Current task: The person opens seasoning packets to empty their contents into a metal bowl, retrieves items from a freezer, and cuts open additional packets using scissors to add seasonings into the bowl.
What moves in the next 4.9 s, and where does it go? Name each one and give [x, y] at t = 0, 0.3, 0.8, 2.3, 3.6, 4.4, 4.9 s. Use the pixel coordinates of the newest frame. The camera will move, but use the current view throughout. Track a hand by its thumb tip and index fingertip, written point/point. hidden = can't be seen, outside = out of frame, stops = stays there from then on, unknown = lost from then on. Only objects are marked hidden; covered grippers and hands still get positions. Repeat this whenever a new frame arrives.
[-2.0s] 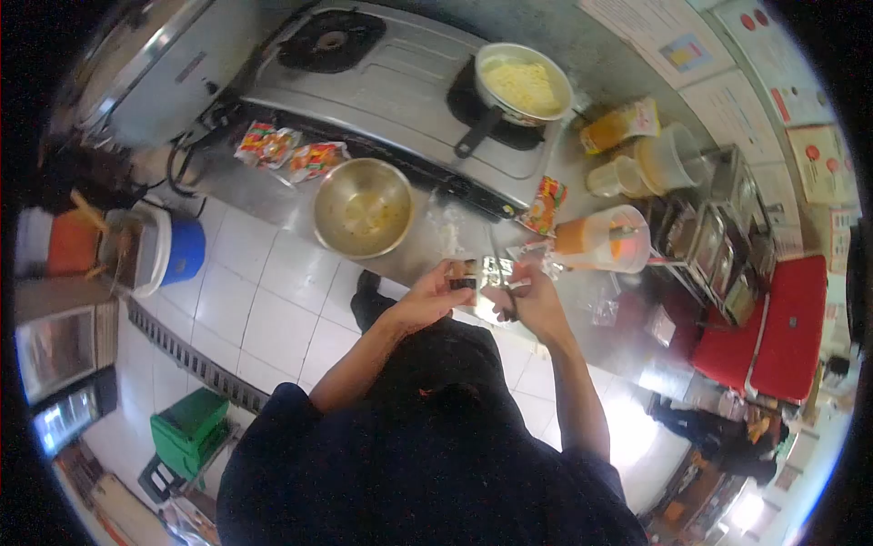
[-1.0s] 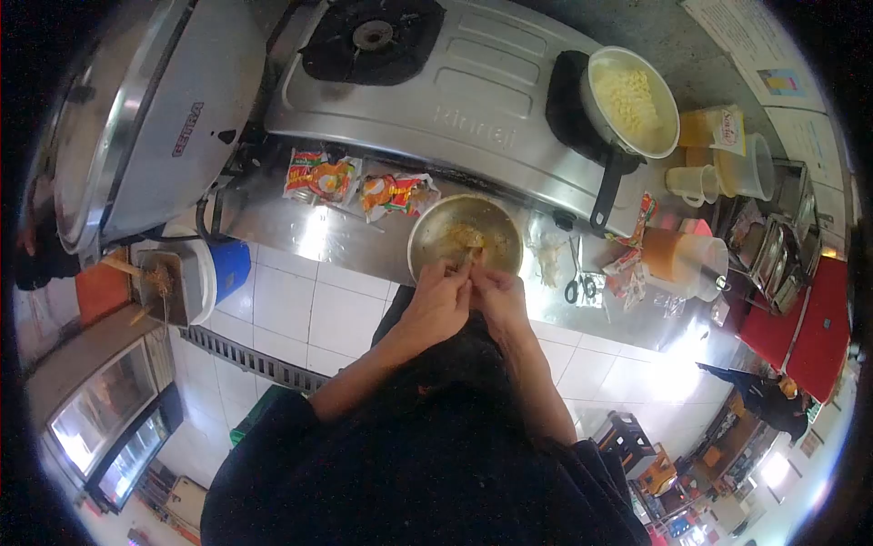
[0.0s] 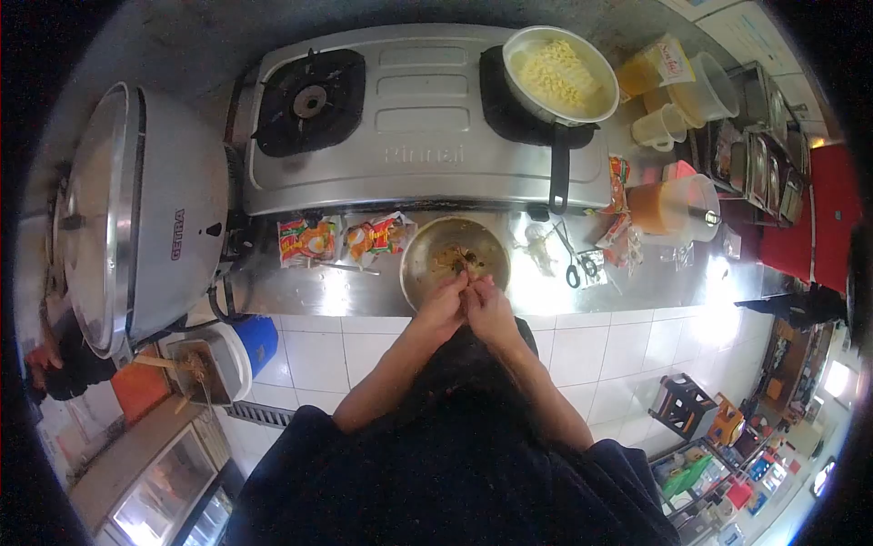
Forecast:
square frying pan with brown handle: hidden hidden hidden hidden [378, 218] [492, 439] [345, 200]
gray slotted spatula: hidden hidden hidden hidden [388, 214] [506, 449] [367, 207]
left hand: [465, 270]/[481, 271] [468, 265]/[491, 266] [468, 274]/[486, 276] [362, 245]/[348, 221] [388, 260]/[389, 268] [418, 499]/[409, 497] [303, 392]/[312, 390]
right hand: [469, 288]/[468, 292] [475, 278]/[468, 282] [473, 283]/[468, 287] [375, 237]/[372, 231] [447, 390]/[447, 388] [584, 477]/[585, 472] [472, 410]/[470, 399]

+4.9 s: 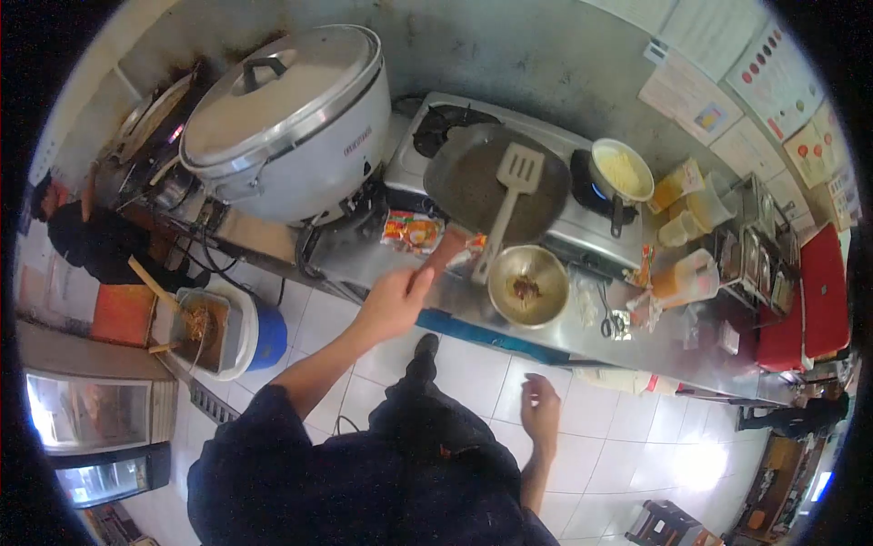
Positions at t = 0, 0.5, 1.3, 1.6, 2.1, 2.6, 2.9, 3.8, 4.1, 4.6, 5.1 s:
square frying pan with brown handle: [494, 186] [461, 126] [465, 133] [465, 133] [465, 133] [465, 133] [469, 135] [448, 130] stops
gray slotted spatula: [511, 191] [473, 123] stops
left hand: [431, 273]/[421, 292] [432, 172]/[428, 193] [423, 209]/[421, 216] [428, 211]/[418, 213] [428, 208]/[420, 210] [420, 210]/[406, 215] [445, 198]/[427, 182] [406, 184]/[391, 204] [411, 181]/[407, 190] [424, 180]/[422, 185] [397, 210]/[395, 214]
right hand: [530, 386]/[529, 377] [545, 344]/[545, 337] [740, 297]/[738, 294] [732, 231]/[731, 230] [695, 314]/[695, 312] [684, 324]/[685, 321] [680, 327]/[682, 324] [628, 272]/[633, 269] [627, 265]/[635, 270] [623, 258]/[624, 267] [611, 251]/[616, 252]

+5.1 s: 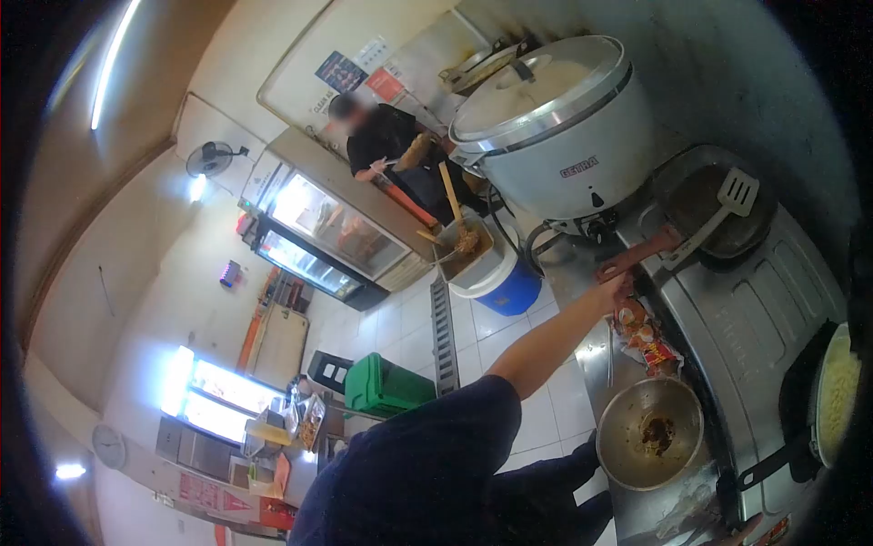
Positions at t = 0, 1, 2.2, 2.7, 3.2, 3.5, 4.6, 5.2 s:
yellow cooking oil pouch: hidden hidden hidden [823, 295] [688, 231] [691, 218] [714, 251] [710, 178]
left hand: [628, 260]/[631, 265] [516, 490]/[516, 489] [553, 544]/[562, 520] [779, 313]/[815, 272] [663, 237]/[695, 262] [666, 221]/[700, 248] [684, 243]/[718, 277] [675, 177]/[704, 207]

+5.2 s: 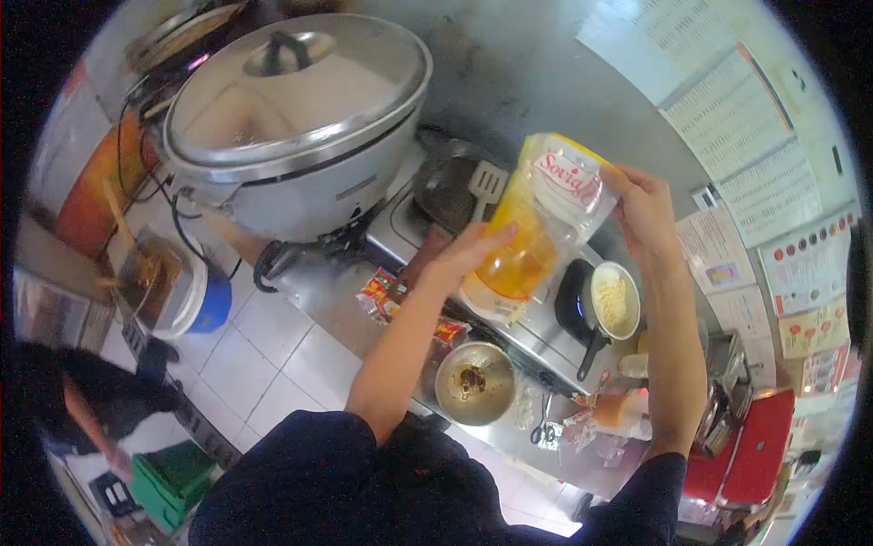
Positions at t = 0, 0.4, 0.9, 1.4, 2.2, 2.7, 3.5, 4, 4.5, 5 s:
yellow cooking oil pouch: [540, 225] [735, 296] [694, 321] [652, 315] [658, 318] [658, 318] [658, 318] hidden hidden hidden
left hand: [516, 227]/[519, 237] [616, 277]/[598, 231] [365, 458]/[355, 449] [391, 461]/[391, 460] [448, 354]/[446, 346] [423, 370]/[421, 364] [423, 456]/[427, 454] [494, 430]/[487, 430] [496, 541]/[491, 536] outside
right hand: [604, 171]/[594, 172] [811, 286]/[802, 272] [723, 312]/[720, 309] [678, 321]/[675, 323] [497, 452]/[501, 445] [578, 424]/[578, 422] [644, 460]/[637, 468] [557, 524]/[558, 522] outside outside

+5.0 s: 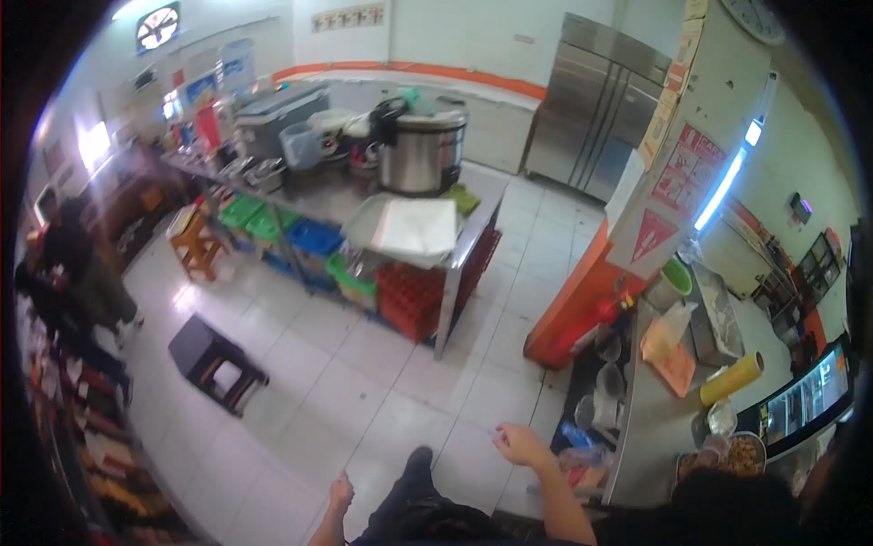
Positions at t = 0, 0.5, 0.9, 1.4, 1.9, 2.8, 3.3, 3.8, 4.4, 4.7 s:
white chest freezer lid: hidden [428, 77] [428, 77] [428, 77] [428, 77] [416, 66] [424, 57] [431, 49] [443, 57] [440, 62]
left hand: [342, 471]/[352, 490] [531, 236]/[525, 252] [534, 213]/[523, 216] [494, 154]/[491, 160] [451, 126]/[448, 132] [401, 62]/[400, 62] unknown
right hand: [492, 443]/[495, 431] [565, 360]/[565, 369] [593, 220]/[593, 225] [549, 145]/[549, 147] [453, 85]/[453, 87] [410, 68]/[411, 69] unknown

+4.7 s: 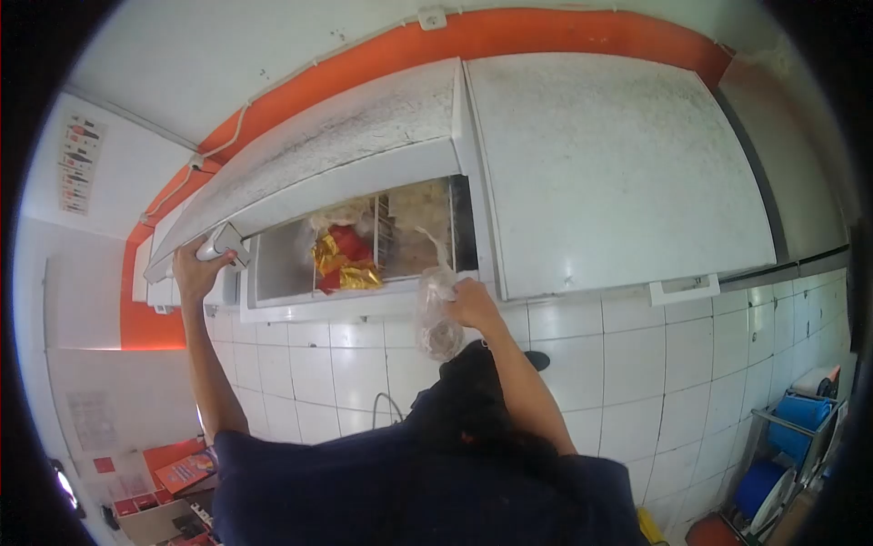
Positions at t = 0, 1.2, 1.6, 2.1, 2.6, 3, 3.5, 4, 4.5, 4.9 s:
clear plastic bag of frozen food: [439, 314] [573, 534] outside hidden hidden hidden hidden hidden hidden hidden
left hand: [235, 254]/[213, 239] [532, 344]/[528, 337] [760, 422]/[758, 418] outside outside outside unknown
right hand: [448, 300]/[458, 292] [575, 531]/[565, 540] outside unknown

